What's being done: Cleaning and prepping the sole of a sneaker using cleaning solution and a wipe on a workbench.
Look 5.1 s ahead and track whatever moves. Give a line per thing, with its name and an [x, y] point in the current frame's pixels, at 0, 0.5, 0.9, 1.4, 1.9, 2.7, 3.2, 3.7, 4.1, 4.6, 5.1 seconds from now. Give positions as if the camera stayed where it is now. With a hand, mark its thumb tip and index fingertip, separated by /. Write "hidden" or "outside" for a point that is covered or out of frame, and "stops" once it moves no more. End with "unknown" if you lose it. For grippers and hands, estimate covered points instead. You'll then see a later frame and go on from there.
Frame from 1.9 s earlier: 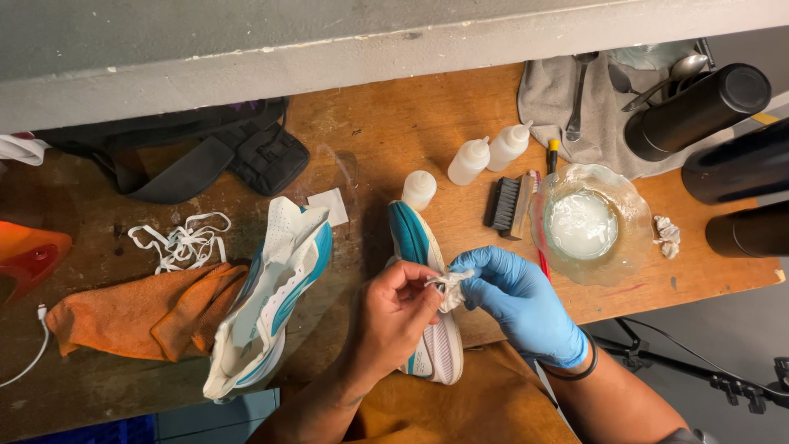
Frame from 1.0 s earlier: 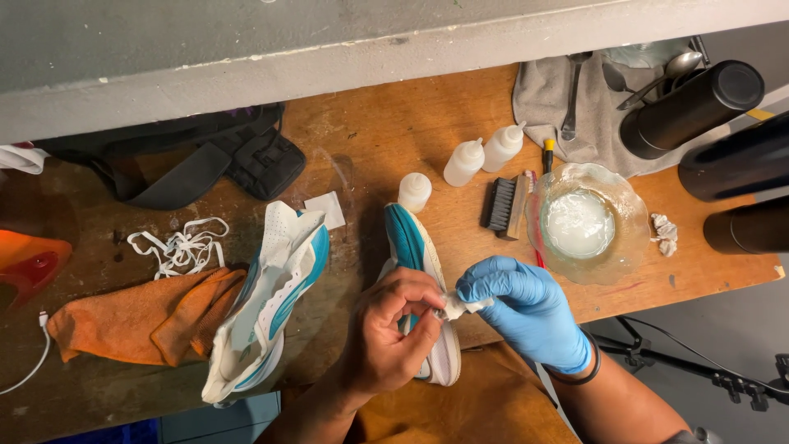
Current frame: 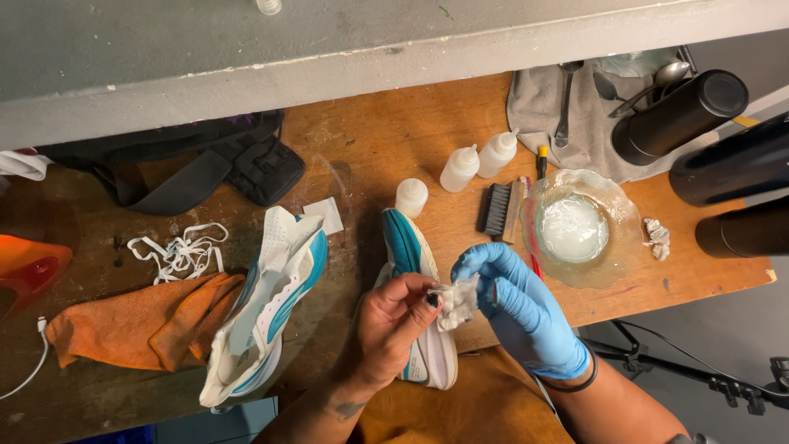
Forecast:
small white wipe: [456, 302] [452, 286] [446, 282] [431, 282] [444, 307] [456, 314] [458, 299] [456, 293] [452, 315] [454, 308] [463, 317]
left hand: [439, 306]/[445, 293] [434, 297]/[438, 288] [428, 297]/[426, 291] [413, 285]/[416, 281] [423, 297]/[437, 298] [441, 304]/[432, 292] [456, 311]/[446, 295] [432, 300]/[438, 291] [438, 311]/[447, 304] [445, 327]/[441, 297] [449, 329]/[455, 311]
right hand: [479, 295]/[465, 271] [469, 296]/[463, 254] [469, 281]/[468, 248] [469, 279]/[461, 261] [460, 289]/[448, 285] [464, 316]/[443, 289] [466, 295]/[468, 291] [487, 283]/[473, 256] [459, 311]/[456, 300] [470, 304]/[475, 294] [458, 323]/[462, 303]

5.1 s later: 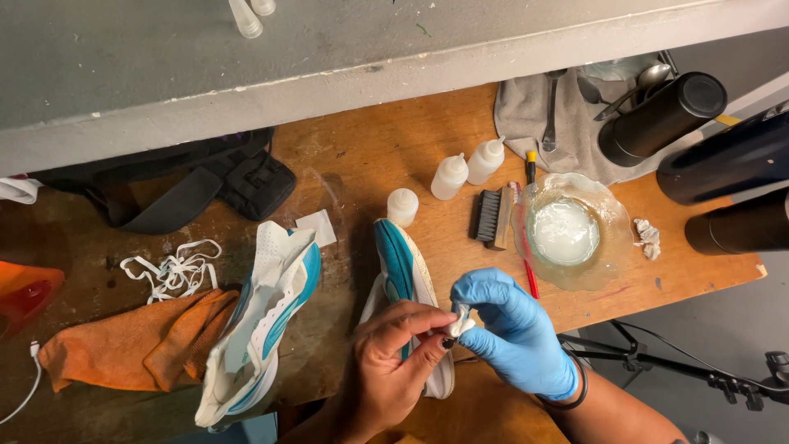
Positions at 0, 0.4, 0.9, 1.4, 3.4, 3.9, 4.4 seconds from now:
small white wipe: [460, 323] [485, 308] hidden hidden hidden hidden hidden
open black tumbler: [740, 227] [740, 227] [769, 219] outside hidden [667, 437] outside
left hand: [446, 336]/[452, 318] [471, 313]/[469, 292] [669, 297]/[682, 254] [741, 314]/[743, 278] unknown
right hand: [455, 329]/[459, 309] [480, 311]/[479, 299] [684, 295]/[682, 293] [745, 265]/[746, 252] unknown

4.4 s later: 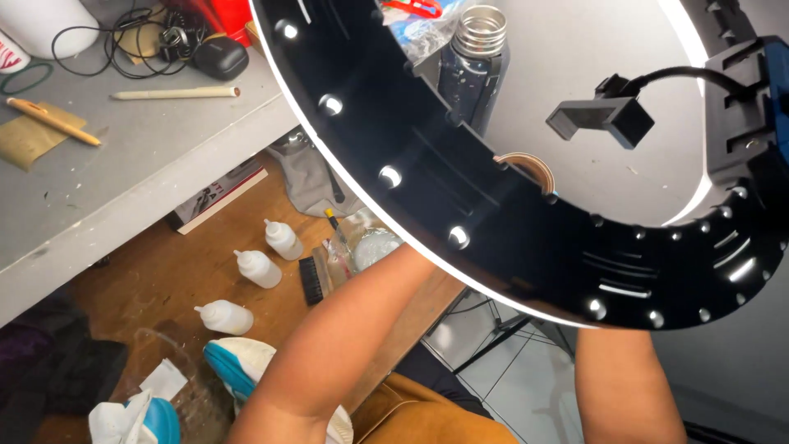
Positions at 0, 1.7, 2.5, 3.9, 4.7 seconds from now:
teal and white sneaker: [265, 385] [265, 385] [295, 397] outside outside
open black tumbler: [523, 179] [482, 214] stops
translucent squeeze bottle: [226, 317] [226, 317] [226, 317] [336, 364] [320, 399]
right hand: [538, 208]/[546, 178] [331, 325]/[324, 318] [229, 299]/[212, 303] [325, 318]/[322, 320] [291, 344]/[290, 339]

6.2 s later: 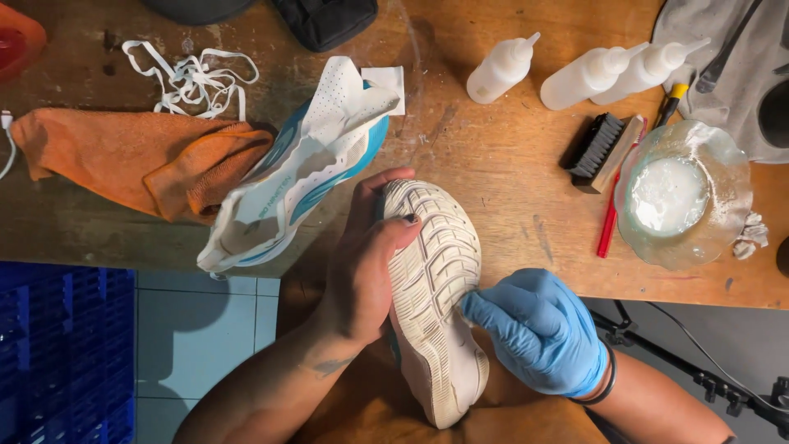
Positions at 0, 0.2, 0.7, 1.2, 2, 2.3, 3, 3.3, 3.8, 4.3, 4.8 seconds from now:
small white wipe: hidden hidden hidden [509, 291] hidden hidden [509, 297] [486, 303] [482, 296] [486, 293] [483, 306]
teal and white sneaker: [434, 300] [440, 300] [444, 298] [440, 290] [466, 304] [462, 308] [455, 304] [455, 304] [454, 296] [446, 292] [452, 299]
left hand: [405, 225]/[415, 179] [413, 220]/[421, 177] [419, 222]/[428, 178] [415, 225]/[431, 175] [432, 229]/[456, 209] [429, 230]/[452, 211] [418, 231]/[441, 210] [420, 234]/[441, 212] [417, 231]/[438, 207] [410, 230]/[431, 206] [416, 239]/[434, 211]
right hand: [489, 312]/[470, 303] [480, 321]/[464, 304] [486, 326]/[472, 304] [504, 297]/[522, 302] [507, 318]/[493, 306] [493, 323]/[487, 307] [521, 294]/[513, 289] [502, 324]/[482, 309] [504, 319]/[482, 304] [508, 303]/[484, 297] [498, 323]/[482, 308]

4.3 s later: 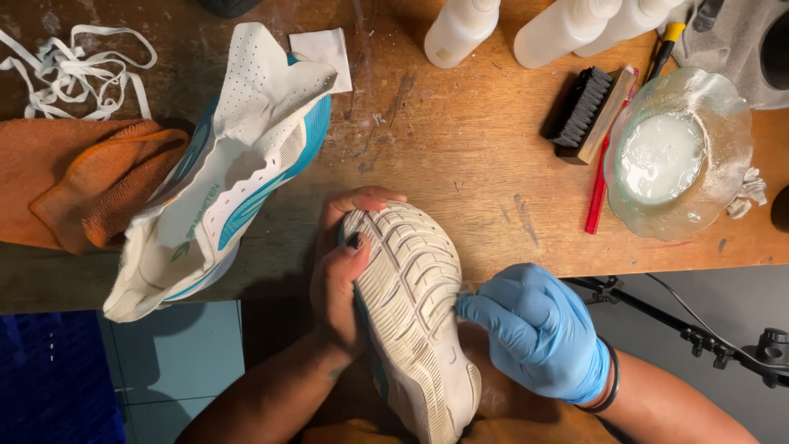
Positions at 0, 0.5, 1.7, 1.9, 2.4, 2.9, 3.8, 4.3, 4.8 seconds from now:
small white wipe: [464, 295] [460, 314] [476, 323] [502, 296] [553, 243] [627, 234] [497, 321] [482, 323] [470, 325]
teal and white sneaker: [412, 319] [419, 329] [440, 368] [446, 362] [420, 364] [421, 292] [429, 359] [439, 345] [440, 331]
left hand: [360, 249]/[387, 212] [367, 263]/[391, 219] [382, 268]/[414, 222] [396, 267]/[427, 221] [351, 281]/[381, 220] [283, 368]/[217, 309] [383, 273]/[414, 218] [403, 254]/[426, 221] [411, 239]/[432, 211]
right hand: [489, 304]/[461, 300] [479, 330]/[460, 319] [479, 308]/[458, 320] [448, 364]/[429, 349] [561, 231]/[554, 248] [637, 238]/[615, 243] [514, 307]/[520, 313] [479, 358]/[452, 334] [480, 337]/[477, 325]

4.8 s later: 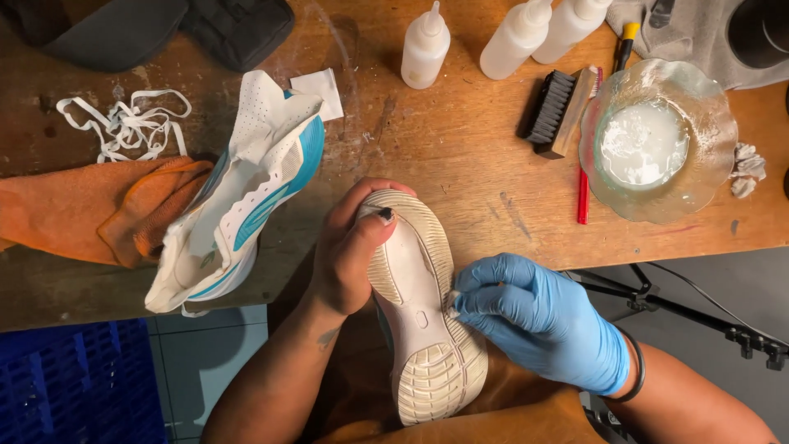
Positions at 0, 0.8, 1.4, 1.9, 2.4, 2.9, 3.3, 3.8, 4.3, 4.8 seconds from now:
small white wipe: [452, 302] hidden hidden hidden [484, 295] [499, 292] [511, 290] [528, 287] [515, 281] [501, 274]
teal and white sneaker: [422, 306] [424, 311] [429, 329] [429, 327] [439, 295] [446, 292] [450, 294] [439, 291] [444, 302] [438, 298]
left hand: [386, 222]/[409, 202] [395, 205]/[418, 196] [404, 223]/[426, 215] [397, 216]/[421, 207] [411, 183]/[433, 173] [416, 176]/[444, 162] [418, 177]/[446, 167] [396, 185]/[431, 161] [407, 191]/[436, 166] [393, 189]/[428, 161]
right hand: [464, 314]/[458, 301] [458, 313]/[444, 288] [479, 331]/[453, 323] [483, 332]/[457, 318] [513, 301]/[480, 289] [526, 289]/[485, 280] [516, 311]/[481, 293] [542, 284]/[543, 278] [512, 304]/[474, 310] [511, 262]/[513, 261]

